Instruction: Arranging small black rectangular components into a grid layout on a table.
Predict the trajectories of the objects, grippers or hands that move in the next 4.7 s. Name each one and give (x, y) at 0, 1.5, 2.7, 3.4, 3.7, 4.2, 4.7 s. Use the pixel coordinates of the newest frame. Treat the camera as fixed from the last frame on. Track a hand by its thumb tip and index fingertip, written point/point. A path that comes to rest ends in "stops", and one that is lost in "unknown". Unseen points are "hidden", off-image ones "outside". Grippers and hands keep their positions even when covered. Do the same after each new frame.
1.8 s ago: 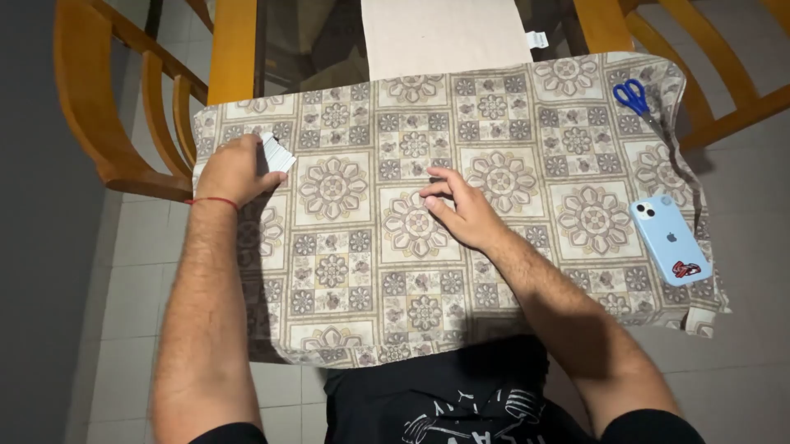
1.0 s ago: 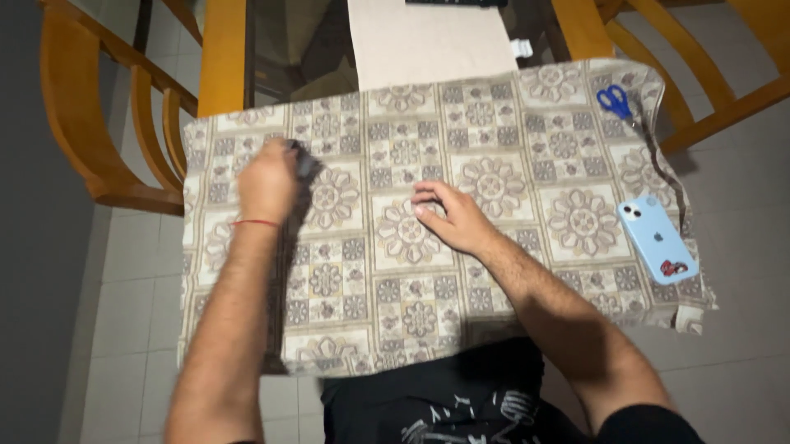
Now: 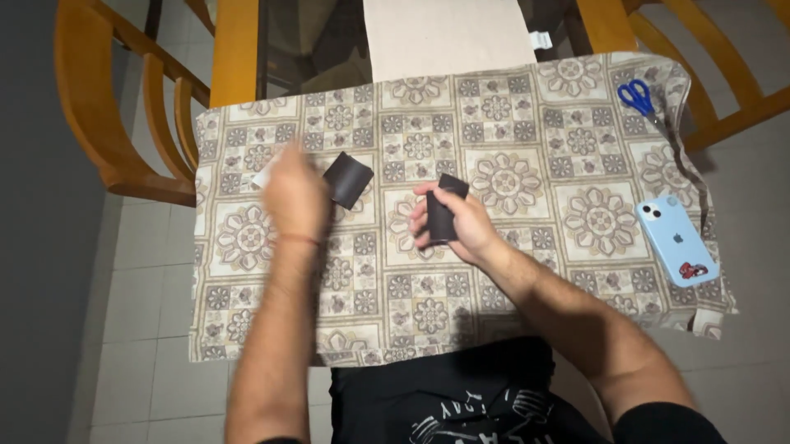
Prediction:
stack of black rectangular pieces: (443, 213) (449, 205) (550, 189) (524, 188) (531, 186) (507, 199) (468, 190)
small stack of black rectangular pieces: (263, 176) (374, 180) (528, 179) (508, 181) (523, 192) stops
left hand: (309, 166)/(311, 165) (381, 198)/(357, 183) (539, 184)/(509, 166) (520, 204)/(507, 188) (523, 205)/(519, 187) (508, 235)/(486, 167) (462, 223)/(477, 151)
right hand: (436, 188)/(417, 191) (441, 198)/(427, 191) (560, 175)/(558, 170) (534, 190)/(545, 178) (531, 199)/(548, 183) (497, 195)/(494, 183) (451, 190)/(448, 176)

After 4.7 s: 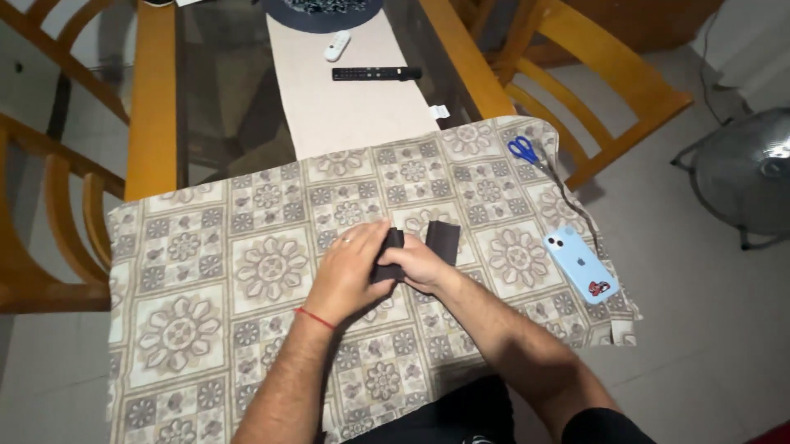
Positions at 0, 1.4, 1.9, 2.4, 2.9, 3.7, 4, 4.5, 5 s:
stack of black rectangular pieces: (390, 255) (384, 284) (386, 282) (383, 280) (380, 285) (387, 279) (387, 279) (388, 276) (403, 270)
black rectangular piece: hidden hidden (307, 284) (287, 272) (280, 274) (283, 284) stops
black rectangular piece: hidden hidden hidden hidden hidden (339, 269) (327, 255) (328, 260) hidden
left hand: (389, 284)/(389, 221) (359, 280)/(354, 283) (303, 273)/(294, 276) (282, 266)/(267, 266) (292, 260)/(276, 259) (332, 269)/(323, 261) (325, 253)/(315, 242) (335, 254)/(320, 254) (344, 251)/(335, 259)
right hand: (377, 258)/(373, 246) (371, 292)/(368, 275) (374, 291)/(370, 271) (371, 292)/(371, 273) (368, 298)/(370, 276) (367, 289)/(367, 275) (375, 285)/(370, 273) (369, 287)/(372, 271) (387, 269)/(384, 267)

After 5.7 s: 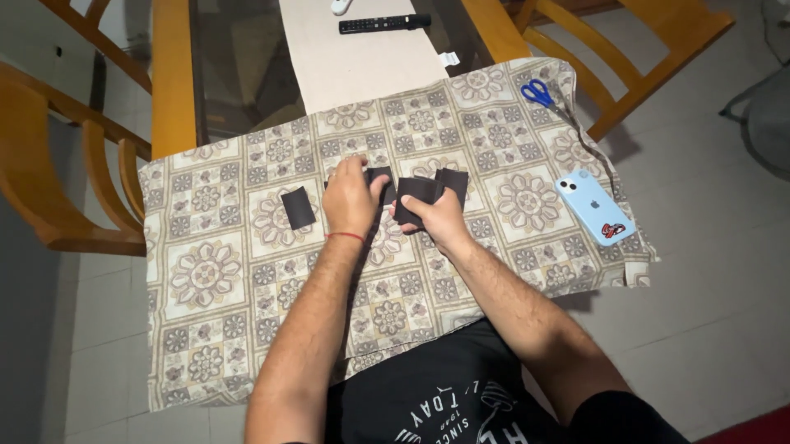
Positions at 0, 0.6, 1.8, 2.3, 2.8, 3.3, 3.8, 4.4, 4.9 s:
stack of black rectangular pieces: (415, 200) (417, 203) (396, 244) (419, 254) (419, 254) (425, 251) (448, 240) (437, 244) (440, 245)
black rectangular piece: hidden (358, 221) (300, 269) stops
left hand: (384, 178)/(364, 164) (351, 212)/(345, 210) (373, 241)/(368, 240) (345, 243)/(335, 236) (360, 248)/(345, 236) (402, 248)/(401, 242) (399, 233)/(392, 222) (411, 232)/(410, 230) (309, 197)/(305, 194)
right hand: (397, 197)/(403, 194) (398, 194)/(397, 202) (376, 249)/(376, 237) (403, 262)/(400, 244) (404, 260)/(410, 247) (407, 258)/(413, 247) (437, 238)/(428, 231) (416, 244)/(424, 239) (423, 243)/(421, 241)

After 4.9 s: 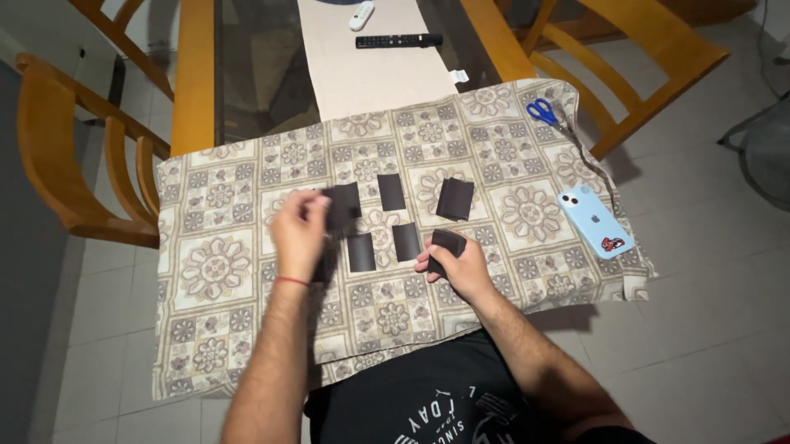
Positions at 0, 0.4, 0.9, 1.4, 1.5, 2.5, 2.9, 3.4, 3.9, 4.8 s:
stack of black rectangular pieces: (446, 250) (438, 250) (435, 251) (432, 252) (439, 253) (435, 254) (433, 254) (437, 255) (433, 254) (421, 261)
black rectangular piece: (334, 207) (308, 208) stops
black rectangular piece: hidden hidden hidden hidden (386, 229) (349, 202) stops
left hand: (322, 198)/(319, 195) (299, 200)/(289, 191) (318, 200)/(310, 192) (407, 256)/(403, 253) (381, 225)/(375, 224) (399, 232)/(391, 222) (415, 255)/(413, 251) (382, 190)/(377, 188) (387, 192)/(375, 178) (399, 267)/(394, 263)
right hand: (429, 247)/(427, 245) (427, 253)/(422, 240) (424, 253)/(428, 245) (413, 262)/(418, 255) (417, 259)/(418, 254) stops

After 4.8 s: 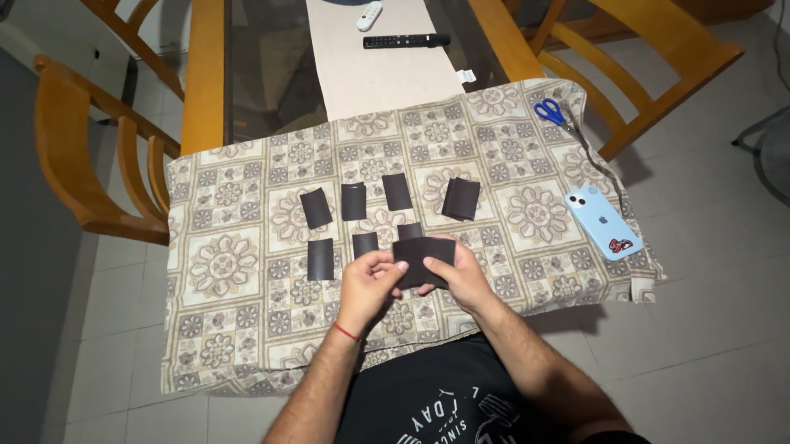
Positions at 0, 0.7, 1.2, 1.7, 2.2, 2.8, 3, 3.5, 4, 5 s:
stack of black rectangular pieces: (427, 260) (433, 256) (427, 260) (436, 258) (436, 258) (433, 257) (435, 256) (451, 253) (443, 255) (443, 257)
black rectangular piece: hidden hidden hidden (386, 241) (373, 241) (364, 242) stops
left hand: (405, 266)/(399, 261) (324, 259)/(311, 256) (389, 270)/(384, 264) (377, 249)/(376, 249) (365, 246)/(359, 242) (412, 266)/(406, 260) (406, 260)/(405, 260) (402, 240)/(396, 229) (406, 240)/(403, 240) (314, 206)/(310, 203)
right hand: (426, 260)/(427, 240) (423, 263)/(426, 235) (416, 266)/(425, 242) (423, 256)/(428, 243) (426, 261)/(424, 240) (419, 265)/(423, 242) (420, 263)/(426, 241) (442, 251)/(444, 231) (427, 258)/(435, 234) (433, 262)/(430, 240)

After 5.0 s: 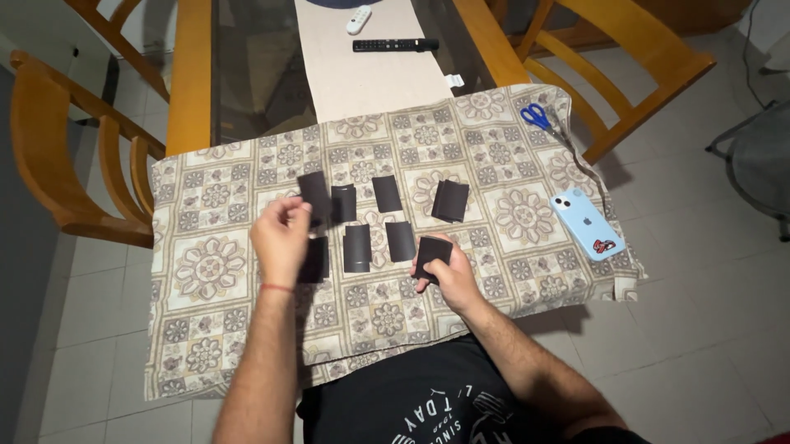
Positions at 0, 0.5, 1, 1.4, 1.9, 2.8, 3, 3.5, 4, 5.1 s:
stack of black rectangular pieces: (432, 258) (425, 257) (422, 259) (419, 259) (423, 260) (421, 262) (423, 260) (427, 262) (427, 264) (422, 272)
black rectangular piece: (315, 197) (304, 208) stops
left hand: (304, 207)/(300, 204) (293, 215)/(284, 210) (362, 238)/(356, 232) (396, 263)/(394, 261) (335, 206)/(326, 199) (394, 233)/(395, 236) (411, 271)/(402, 263) (379, 203)/(371, 202) (383, 196)/(372, 182) (369, 265)/(366, 268)
right hand: (423, 262)/(419, 241) (410, 266)/(409, 246) (402, 270)/(407, 259) (398, 274)/(406, 260) (413, 266)/(405, 249) (408, 268)/(412, 258) (407, 267)/(414, 256) (411, 263)/(409, 255) (418, 273)/(407, 252) (403, 269)/(401, 277)

